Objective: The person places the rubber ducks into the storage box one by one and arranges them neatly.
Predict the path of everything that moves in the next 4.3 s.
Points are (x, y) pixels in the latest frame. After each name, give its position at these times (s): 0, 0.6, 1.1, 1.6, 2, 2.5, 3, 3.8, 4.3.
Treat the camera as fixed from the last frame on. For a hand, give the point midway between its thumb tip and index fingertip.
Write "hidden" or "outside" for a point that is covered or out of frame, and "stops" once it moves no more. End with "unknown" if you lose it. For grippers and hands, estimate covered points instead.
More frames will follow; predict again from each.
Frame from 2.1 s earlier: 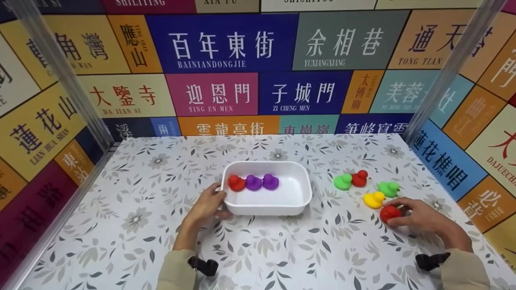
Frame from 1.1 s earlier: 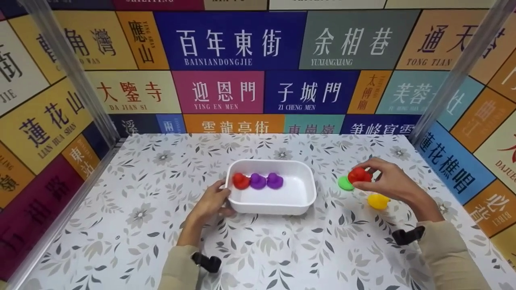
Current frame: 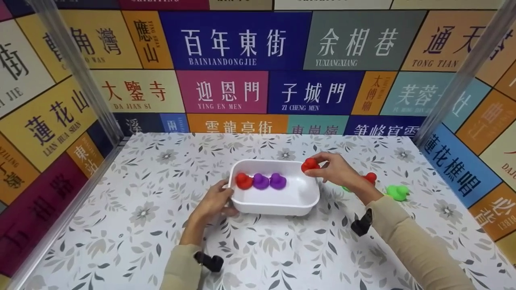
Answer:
red rubber duck: (310, 167) (292, 175) (286, 202) (286, 202) (288, 202) (284, 203) (285, 200) (291, 191) (296, 183)
right hand: (311, 163) (296, 172) (298, 177) (291, 191) (290, 193) (290, 199) (290, 201) (296, 186) (300, 178)

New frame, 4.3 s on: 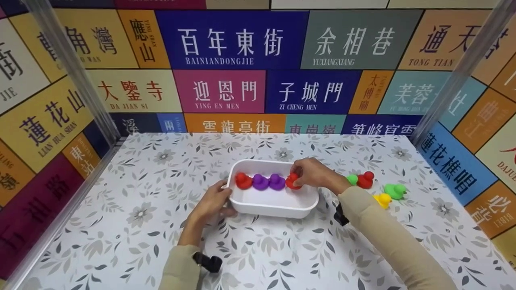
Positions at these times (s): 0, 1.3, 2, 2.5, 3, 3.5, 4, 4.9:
right hand: (298, 177) (298, 173) (338, 165) (375, 167) (407, 172) (406, 180) (399, 186) unknown

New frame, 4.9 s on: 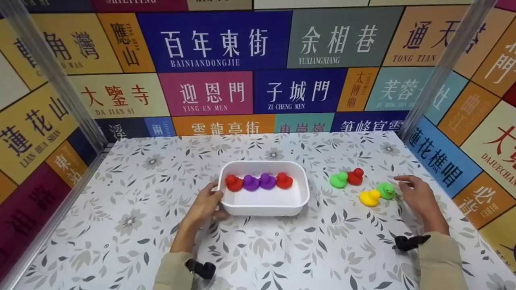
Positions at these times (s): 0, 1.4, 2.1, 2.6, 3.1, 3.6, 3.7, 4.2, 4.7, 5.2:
green rubber duck: (386, 191) (391, 179) (364, 160) (324, 156) (281, 165) (255, 173) (251, 176) (235, 190) (232, 195) (230, 195)

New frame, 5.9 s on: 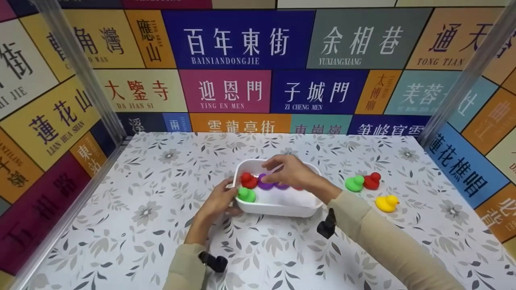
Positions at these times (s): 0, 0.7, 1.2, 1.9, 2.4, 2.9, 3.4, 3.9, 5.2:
yellow rubber duck: (387, 203) (387, 203) (387, 203) (387, 203) (387, 204) (385, 201) (384, 204) (384, 206) (357, 173)
right hand: (267, 171) (351, 162) (384, 170) (395, 189) (393, 199) (390, 197) (394, 195) (387, 201) (359, 168)

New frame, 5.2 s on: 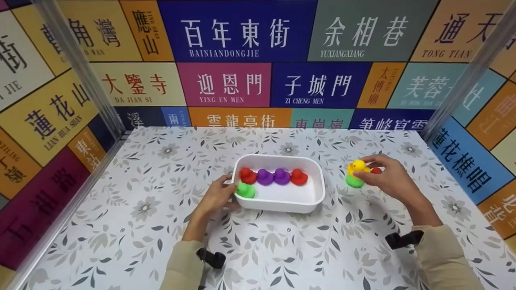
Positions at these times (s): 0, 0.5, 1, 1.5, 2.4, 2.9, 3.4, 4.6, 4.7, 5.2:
yellow rubber duck: (358, 169) (321, 157) (290, 166) (265, 177) (263, 191) stops
right hand: (360, 163) (323, 153) (294, 162) (270, 173) (270, 189) (275, 172) (320, 166) (391, 166) (391, 166) (384, 169)

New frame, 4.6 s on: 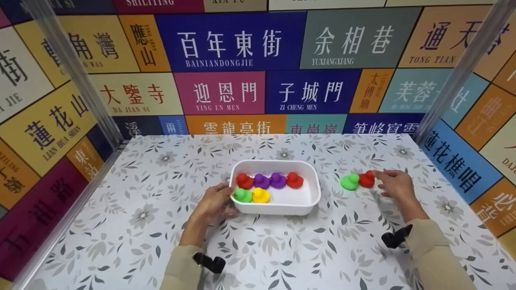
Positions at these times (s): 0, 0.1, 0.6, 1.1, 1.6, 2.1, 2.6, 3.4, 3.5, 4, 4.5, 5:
red rubber duck: (367, 180) (367, 180) (366, 181) (367, 179) (367, 178) (376, 168) (365, 155) (331, 149) (326, 149) (301, 159) (280, 179) (274, 192)
right hand: (384, 168) (384, 168) (378, 171) (375, 173) (376, 173) (383, 161) (370, 145) (335, 142) (331, 142) (305, 153) (284, 172) (279, 185)

